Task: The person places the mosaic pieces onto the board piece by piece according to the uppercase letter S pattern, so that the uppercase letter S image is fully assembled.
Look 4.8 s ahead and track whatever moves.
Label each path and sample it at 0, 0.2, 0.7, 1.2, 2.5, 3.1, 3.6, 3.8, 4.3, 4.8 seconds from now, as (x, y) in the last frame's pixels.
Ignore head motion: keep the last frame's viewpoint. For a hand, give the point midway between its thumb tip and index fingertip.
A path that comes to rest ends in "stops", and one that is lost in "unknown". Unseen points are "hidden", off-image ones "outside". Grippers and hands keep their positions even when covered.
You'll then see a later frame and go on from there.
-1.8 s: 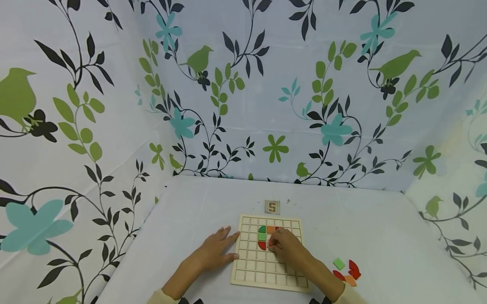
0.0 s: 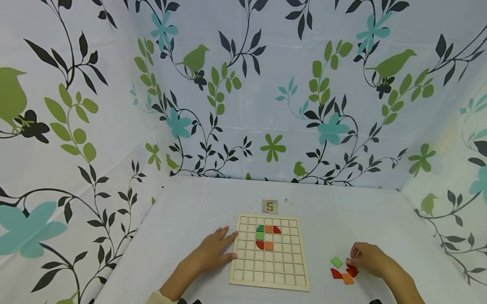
red quarter-circle tile: (350, 263) (350, 262) (347, 257) (344, 251) (307, 233) (278, 243) (277, 246) stops
right hand: (343, 259) (344, 261) (340, 258) (337, 253) (300, 235) (271, 247) (271, 249) (271, 249) (280, 246) (332, 265)

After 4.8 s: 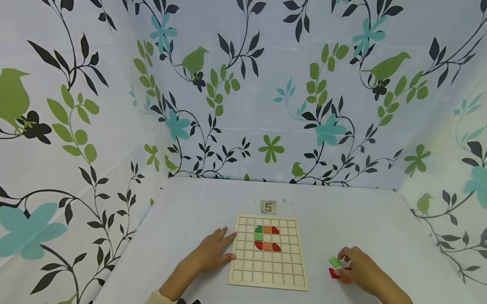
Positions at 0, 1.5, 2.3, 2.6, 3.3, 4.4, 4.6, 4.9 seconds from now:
orange square tile: (345, 279) (346, 269) (307, 241) (281, 250) (277, 255) stops
red quarter-circle tile: (348, 269) hidden (350, 252) stops
right hand: (330, 264) (336, 267) (299, 241) (275, 254) (272, 259) (320, 243) (335, 244) (345, 252)

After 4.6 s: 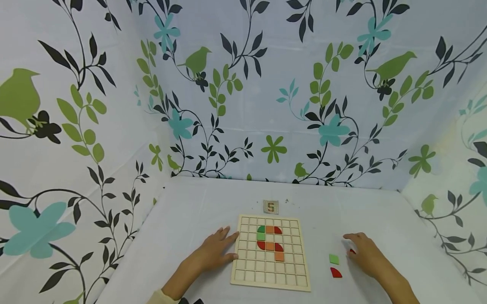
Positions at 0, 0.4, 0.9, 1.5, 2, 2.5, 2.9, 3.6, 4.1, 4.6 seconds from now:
red quarter-circle tile: (352, 252) (353, 253) (352, 254) (348, 255) (343, 247) (304, 247) (283, 262) (281, 266) stops
right hand: (337, 245) (348, 253) (344, 255) (339, 255) (334, 249) (297, 249) (275, 265) (275, 269) (274, 269) (290, 258)

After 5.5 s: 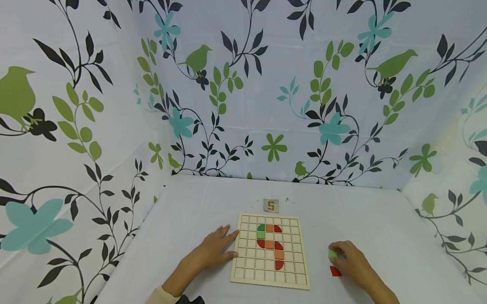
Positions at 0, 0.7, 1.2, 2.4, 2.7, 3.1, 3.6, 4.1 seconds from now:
light green square tile: (333, 253) (322, 244) (291, 239) (271, 264) stops
red quarter-circle tile: (335, 271) (335, 271) (335, 271) (335, 271) (335, 271) (334, 269) (333, 266) (329, 258)
right hand: (325, 254) (313, 246) (283, 242) (264, 268) (267, 269) (295, 256) (325, 267) (320, 259)

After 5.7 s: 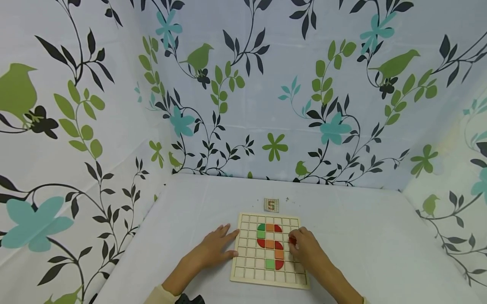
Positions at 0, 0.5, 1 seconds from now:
red quarter-circle tile: (291, 239) (259, 256) (258, 262)
right hand: (285, 242) (252, 258) (251, 263)

